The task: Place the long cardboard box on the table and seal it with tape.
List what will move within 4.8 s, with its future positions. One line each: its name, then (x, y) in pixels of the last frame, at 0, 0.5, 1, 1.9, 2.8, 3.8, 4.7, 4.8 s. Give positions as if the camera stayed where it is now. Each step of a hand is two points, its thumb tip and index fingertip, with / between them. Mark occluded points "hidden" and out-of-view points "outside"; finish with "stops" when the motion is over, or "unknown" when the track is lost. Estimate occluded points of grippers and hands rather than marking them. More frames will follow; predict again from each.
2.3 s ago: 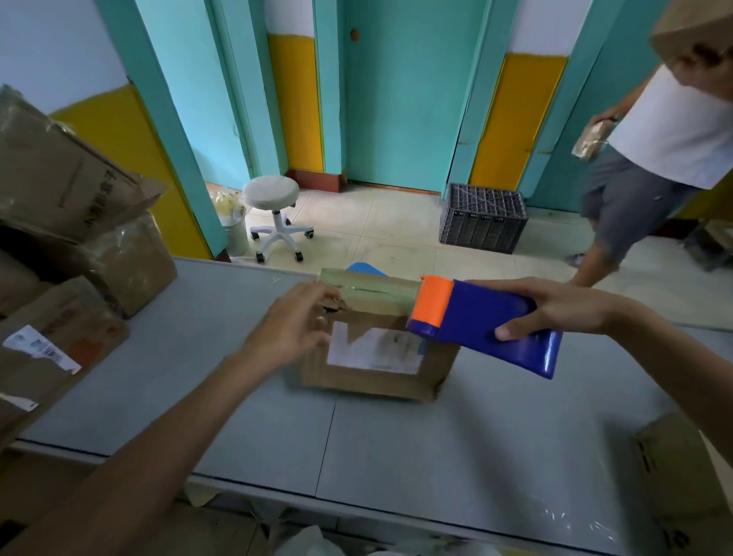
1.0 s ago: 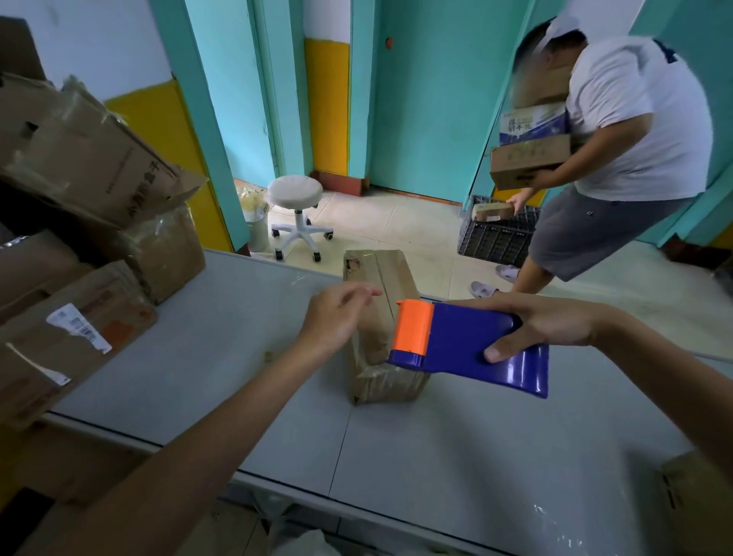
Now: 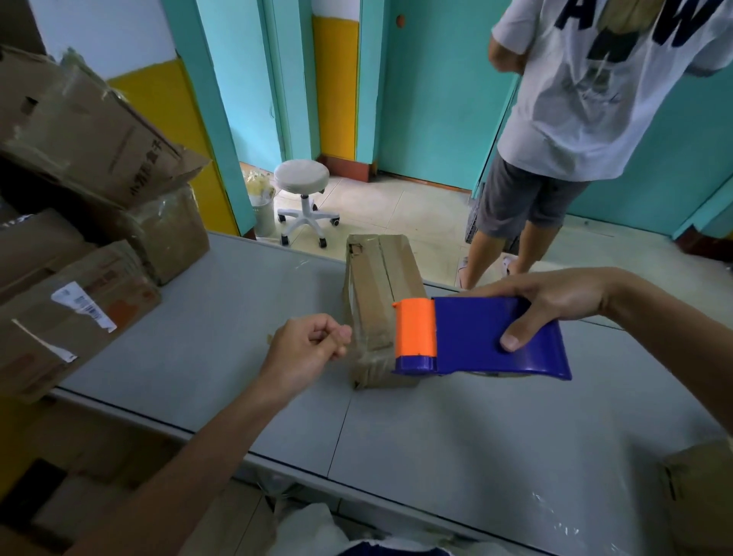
blue and orange tape dispenser: (479, 336) (496, 338) (489, 333) (546, 335) (539, 350) (483, 369) (505, 331) (502, 328)
long cardboard box: (384, 307) (384, 307) (384, 307) (393, 304) (397, 300) (408, 300) stops
left hand: (348, 324)/(344, 343) (346, 328)/(345, 344) (355, 338)/(346, 365) (403, 303)/(403, 274) (406, 302)/(405, 274) (417, 304)/(423, 275) (442, 350)/(426, 330) (441, 352)/(428, 335)
right hand: (508, 349)/(451, 327) (517, 349)/(468, 330) (505, 345)/(462, 328) (569, 349)/(516, 328) (561, 367)/(512, 340) (470, 370)/(454, 339) (490, 325)/(492, 292) (487, 324)/(489, 290)

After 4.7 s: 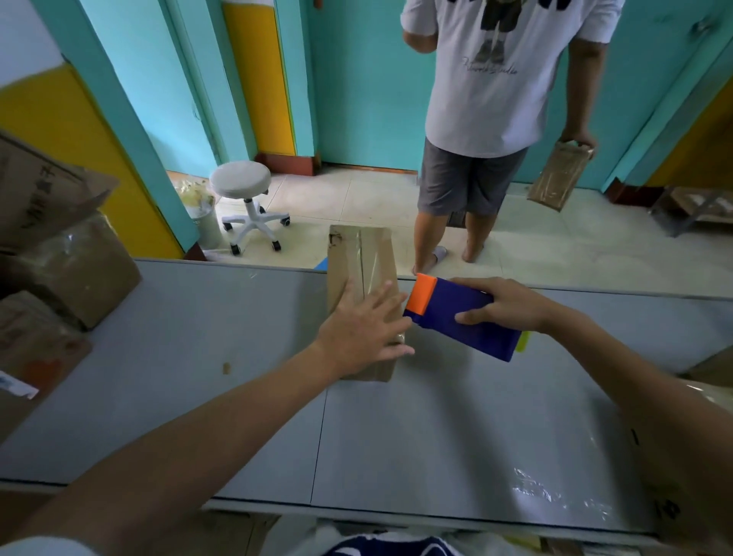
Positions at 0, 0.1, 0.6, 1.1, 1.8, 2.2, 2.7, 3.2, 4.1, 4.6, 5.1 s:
blue and orange tape dispenser: (466, 315) (463, 313) (461, 301) (425, 257) (430, 276) (427, 282) (457, 272) (451, 300) (425, 314) (470, 331) (419, 380)
long cardboard box: (363, 300) (362, 299) (362, 303) (364, 301) (364, 297) (361, 298) (316, 323) (301, 308) (317, 294) (365, 313) (306, 297)
left hand: (408, 348)/(389, 329) (407, 349)/(392, 333) (323, 308)/(328, 286) (335, 346)/(323, 347) (349, 343)/(349, 289) (342, 340)/(343, 299) (314, 295)/(317, 284) (381, 299)/(355, 266) (335, 333)/(326, 297) (378, 356)/(386, 314) (317, 335)/(323, 297)
right hand: (451, 313)/(448, 278) (448, 312)/(445, 276) (448, 296)/(450, 260) (406, 277)/(428, 225) (409, 292)/(444, 246) (408, 295)/(443, 246) (445, 277)/(475, 239) (443, 304)/(468, 259) (420, 320)/(429, 271) (457, 339)/(493, 293) (388, 390)/(428, 357)

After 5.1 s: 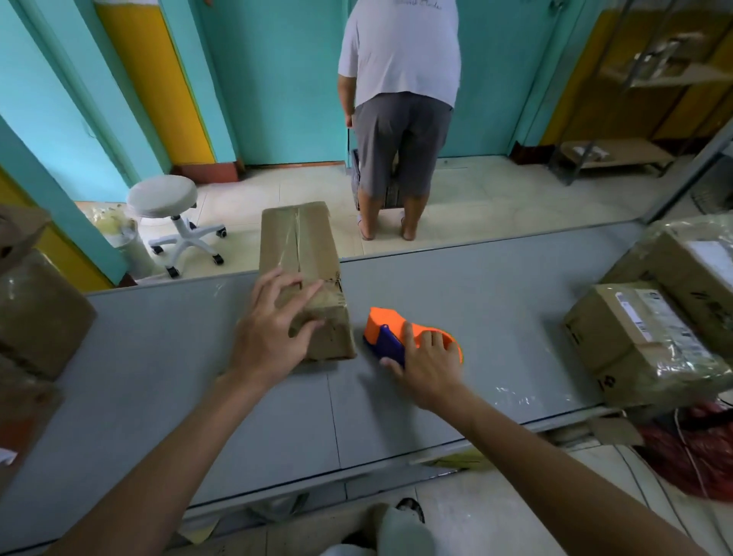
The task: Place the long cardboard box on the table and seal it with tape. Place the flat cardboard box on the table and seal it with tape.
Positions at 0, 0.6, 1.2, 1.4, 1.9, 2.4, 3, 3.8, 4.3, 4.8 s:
blue and orange tape dispenser: (407, 340) (411, 357) stops
long cardboard box: (305, 281) (511, 233) (583, 246) (568, 262) (548, 264) stops
flat cardboard box with red print: (21, 422) (21, 422) (21, 422) (21, 422) (21, 422) (21, 422) outside (52, 450) (242, 379) (240, 368)
left hand: (317, 316)/(316, 280) (533, 278)/(481, 199) (550, 225)/(544, 201) (528, 243)/(518, 242) (485, 251)/(459, 234) (59, 375)/(14, 348) outside (126, 521)/(70, 465) (235, 428)/(212, 412) (209, 411)/(102, 370)
right hand: (385, 353)/(411, 318) (546, 215)/(538, 213) (636, 217)/(650, 198) (613, 246)/(625, 244) (570, 216)/(579, 179) (141, 264)/(137, 206) outside (163, 369)/(154, 369) (317, 341)/(293, 323) (292, 345)/(289, 261)

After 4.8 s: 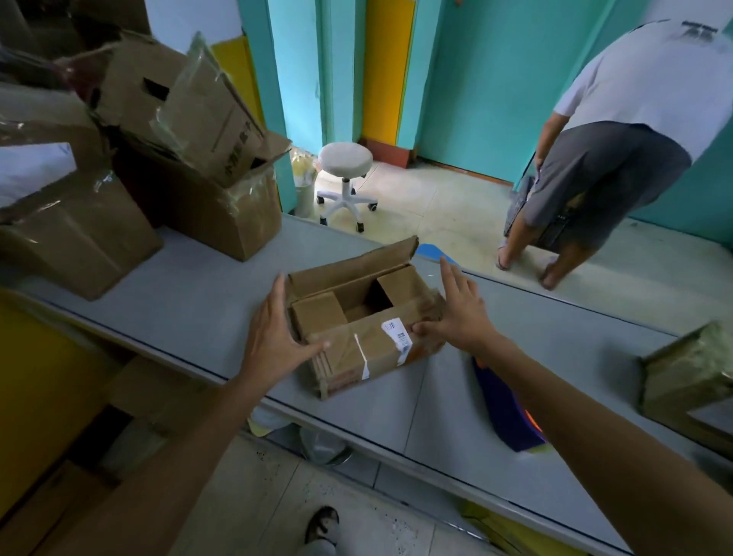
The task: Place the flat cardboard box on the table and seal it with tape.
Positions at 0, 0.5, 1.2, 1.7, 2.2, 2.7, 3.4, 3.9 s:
blue and orange tape dispenser: (512, 408) (512, 408) (515, 385) (516, 382) (523, 345) (434, 317) (374, 317) (383, 305)
flat cardboard box with red print: (364, 321) (363, 324) (375, 324) (376, 324) (396, 350) (411, 371) stops
left hand: (330, 341)/(281, 271) (336, 363)/(327, 316) (347, 363)/(346, 317) (346, 367)/(347, 320) (349, 388)/(363, 337) (351, 263)/(368, 271) (319, 298)/(330, 293) (325, 281)/(338, 284)
right hand: (411, 326)/(443, 253) (448, 301)/(461, 275) (495, 401)/(539, 371) (486, 405)/(524, 343) (511, 366)/(506, 323) (439, 349)/(418, 292) (381, 345)/(350, 294) (397, 324)/(358, 276)

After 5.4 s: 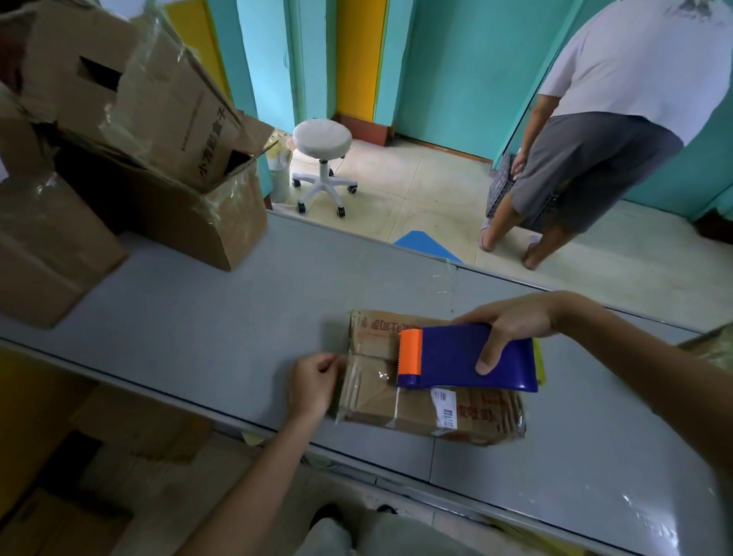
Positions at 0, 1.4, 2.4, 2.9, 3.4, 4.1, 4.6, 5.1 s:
blue and orange tape dispenser: (470, 358) (635, 397) (603, 385) (626, 397) (549, 387) (572, 354) (572, 330) (550, 364)
flat cardboard box with red print: (431, 389) (435, 378) (422, 373) (416, 371) (427, 374) (425, 365) (458, 340) (497, 372)
left hand: (337, 357)/(344, 361) (377, 410)/(396, 308) (408, 414)/(450, 316) (392, 412)/(439, 330) (441, 388)/(436, 317) (434, 366)/(457, 327) (449, 406)/(478, 362) (461, 308)/(474, 319)
right hand: (482, 372)/(449, 352) (693, 431)/(600, 383) (643, 410)/(563, 371) (668, 421)/(594, 388) (556, 403)/(512, 374) (567, 369)/(539, 324) (564, 347)/(544, 291) (572, 387)/(520, 340)

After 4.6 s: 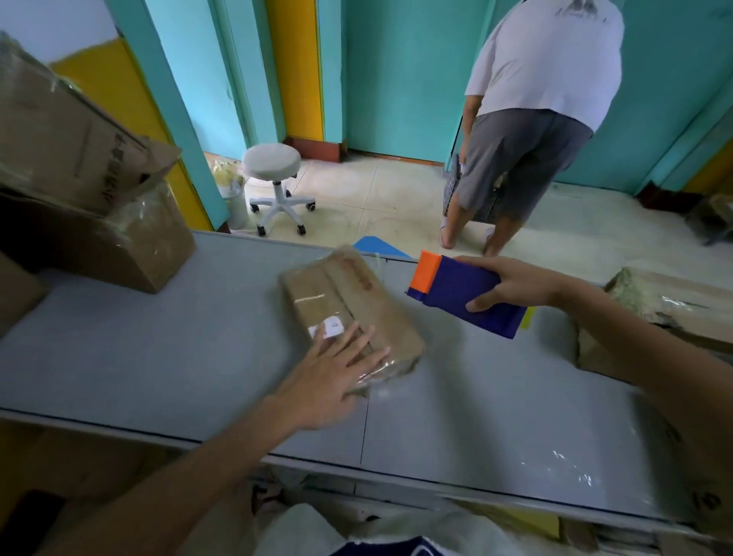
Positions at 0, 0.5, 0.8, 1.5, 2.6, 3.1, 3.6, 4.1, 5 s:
blue and orange tape dispenser: (470, 295) (422, 322) (403, 330) (385, 348) (446, 353) (449, 355) (525, 354) (491, 379) (479, 327)
flat cardboard box with red print: (350, 318) (354, 332) (354, 332) (354, 332) (354, 332) (353, 315) (371, 317) (378, 319) (375, 324)
left hand: (363, 386)/(388, 339) (346, 285)/(363, 295) (325, 313)/(344, 321) (314, 341)/(326, 346) (313, 368)/(322, 382) (383, 364)/(364, 314) (385, 376)/(363, 314) (389, 373)/(368, 316) (382, 378)/(368, 314)
right hand: (460, 311)/(444, 263) (440, 339)/(399, 306) (425, 348)/(381, 313) (409, 359)/(363, 334) (457, 368)/(418, 349) (460, 372)/(417, 353) (552, 373)/(496, 348) (498, 393)/(462, 370) (472, 341)/(462, 294)

